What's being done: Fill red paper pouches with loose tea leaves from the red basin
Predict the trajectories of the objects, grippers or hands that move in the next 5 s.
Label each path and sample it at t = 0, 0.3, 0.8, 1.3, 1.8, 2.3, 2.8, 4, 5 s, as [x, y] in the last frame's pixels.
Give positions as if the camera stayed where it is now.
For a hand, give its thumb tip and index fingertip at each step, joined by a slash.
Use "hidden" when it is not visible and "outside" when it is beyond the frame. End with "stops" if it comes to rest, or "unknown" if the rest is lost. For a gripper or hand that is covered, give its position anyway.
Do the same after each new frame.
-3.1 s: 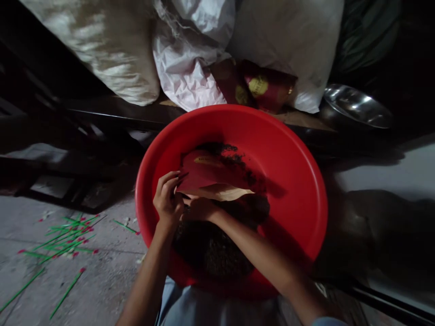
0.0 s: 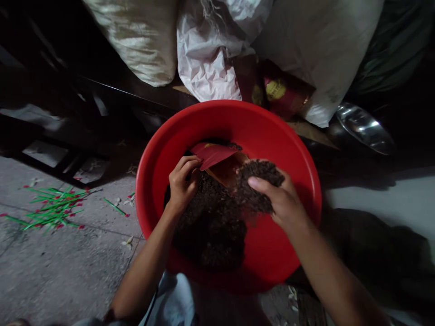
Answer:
red paper pouch with gold label: [216, 159] [222, 163] [225, 165] [227, 168] [227, 165] [227, 166] [230, 165] [215, 157] [236, 143]
dark loose tea leaves: [258, 184] [211, 228] [211, 228] [211, 228] [234, 214] [217, 227] [217, 227] [231, 163] [205, 233]
left hand: [198, 168]/[204, 166] [198, 167]/[204, 164] [195, 170]/[203, 164] [198, 169]/[205, 164] [199, 169]/[203, 166] [202, 166]/[209, 162] [199, 164]/[206, 159] [197, 164]/[204, 159] [206, 142]/[211, 141]
right hand: [245, 181]/[244, 167] [243, 170]/[235, 161] [212, 195]/[214, 184] [199, 221]/[200, 204] [222, 222]/[217, 205] [248, 183]/[237, 178] [227, 195]/[228, 185] [224, 171]/[216, 152] [188, 198]/[187, 186]

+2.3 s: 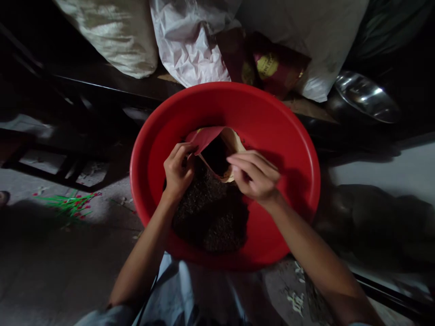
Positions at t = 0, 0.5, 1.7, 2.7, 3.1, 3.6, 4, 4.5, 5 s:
red paper pouch with gold label: [216, 151] [220, 150] [203, 144] [223, 126] [213, 124] [215, 130] [209, 128] [219, 131] [213, 130]
dark loose tea leaves: [211, 213] [211, 213] [217, 147] [198, 219] [198, 219] [203, 200] [226, 146] [216, 211] [216, 211]
left hand: [191, 155]/[197, 150] [188, 153]/[194, 147] [186, 153]/[191, 147] [192, 129]/[196, 127] [179, 128]/[185, 124] [184, 135]/[187, 127] [188, 140]/[193, 139] [188, 133]/[191, 128] [184, 134]/[189, 127]
right hand: [237, 166]/[227, 162] [225, 183]/[225, 173] [212, 156]/[201, 137] [182, 188]/[181, 177] [170, 180]/[173, 167] [199, 207]/[196, 194] [214, 161]/[206, 130] [244, 148]/[244, 144] [193, 208]/[190, 188]

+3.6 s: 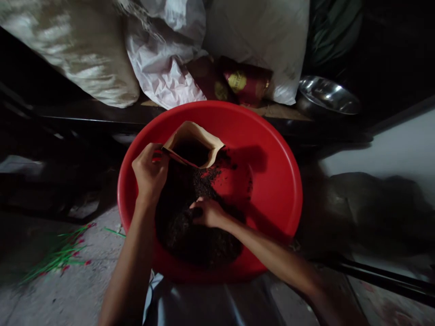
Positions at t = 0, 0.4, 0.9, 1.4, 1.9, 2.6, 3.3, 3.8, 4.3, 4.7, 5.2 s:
red paper pouch with gold label: [193, 147] [185, 146] [197, 147] [192, 146] [194, 148] [195, 150] [194, 150] [183, 147] [192, 146] stops
dark loose tea leaves: [194, 214] [195, 162] [203, 223] [203, 223] [204, 219] [194, 231] [194, 231] [184, 146] [186, 234] [186, 234] [194, 228]
left hand: [164, 155]/[167, 148] [168, 159]/[172, 158] [168, 153]/[170, 148] [166, 154]/[169, 147] [169, 155]/[172, 150] [168, 157]/[172, 153] [167, 157]/[171, 153] [169, 153]/[173, 153] [167, 150]/[171, 151] [168, 154]/[173, 154] [169, 154]/[173, 153]
right hand: [193, 222]/[189, 209] [191, 176]/[179, 150] [227, 157]/[227, 153] [187, 223]/[182, 204] [201, 231]/[194, 215] [228, 180]/[227, 171] [202, 234]/[198, 215] [187, 158]/[181, 141] [204, 199]/[200, 196] [182, 230]/[182, 209] [191, 240]/[187, 226]

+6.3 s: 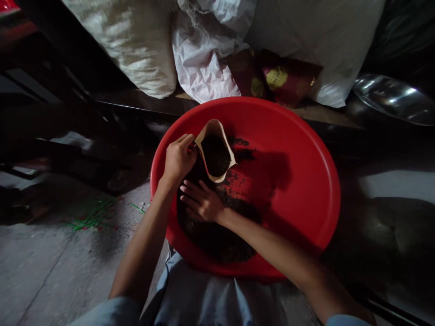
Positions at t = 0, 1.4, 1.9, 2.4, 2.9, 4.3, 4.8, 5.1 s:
red paper pouch with gold label: [215, 150] [215, 146] [226, 142] [221, 145] [222, 148] [239, 175] [249, 196] [242, 195]
dark loose tea leaves: [217, 231] [221, 146] [231, 213] [231, 213] [237, 228] [231, 226] stops
left hand: [195, 147]/[197, 150] [200, 145]/[200, 148] [206, 145]/[206, 148] [204, 148]/[204, 152] [203, 149]/[205, 149] [218, 175]/[225, 165] [217, 198]/[225, 194] [206, 194]/[215, 199]
right hand: [186, 209]/[181, 199] [216, 150]/[214, 143] [265, 182]/[264, 170] [226, 246]/[240, 220] [232, 236]/[231, 227] [250, 194]/[253, 190] [278, 203]/[270, 203] [284, 203]/[270, 201]

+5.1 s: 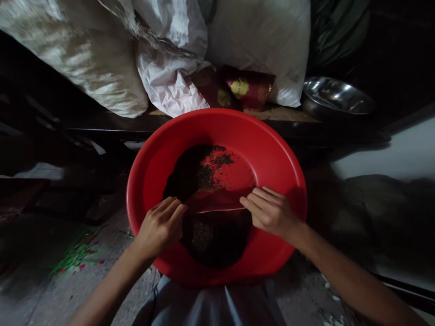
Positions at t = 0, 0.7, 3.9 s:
red paper pouch with gold label: [215, 203] [195, 207] hidden
right hand: [253, 203]/[241, 204] [201, 208]/[202, 211] [307, 134]/[301, 135]

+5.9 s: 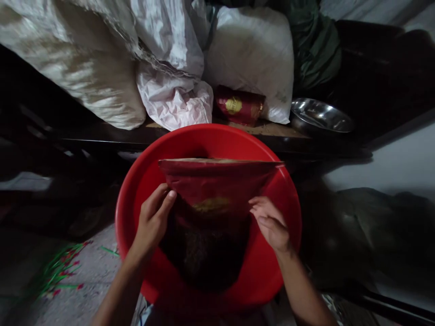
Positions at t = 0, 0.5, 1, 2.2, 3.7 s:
red paper pouch with gold label: [219, 195] [196, 214] [217, 217] [204, 222] [195, 184]
dark loose tea leaves: [206, 254] [206, 254] [206, 254] [206, 254] [213, 193]
left hand: [175, 190]/[177, 188] [156, 234]/[171, 194] [190, 215]/[195, 201] [174, 205]/[182, 193] [184, 187]/[184, 171]
right hand: [257, 213]/[250, 197] [224, 218]/[231, 202] [223, 221]/[228, 202] [233, 252]/[226, 247] [210, 176]/[210, 173]

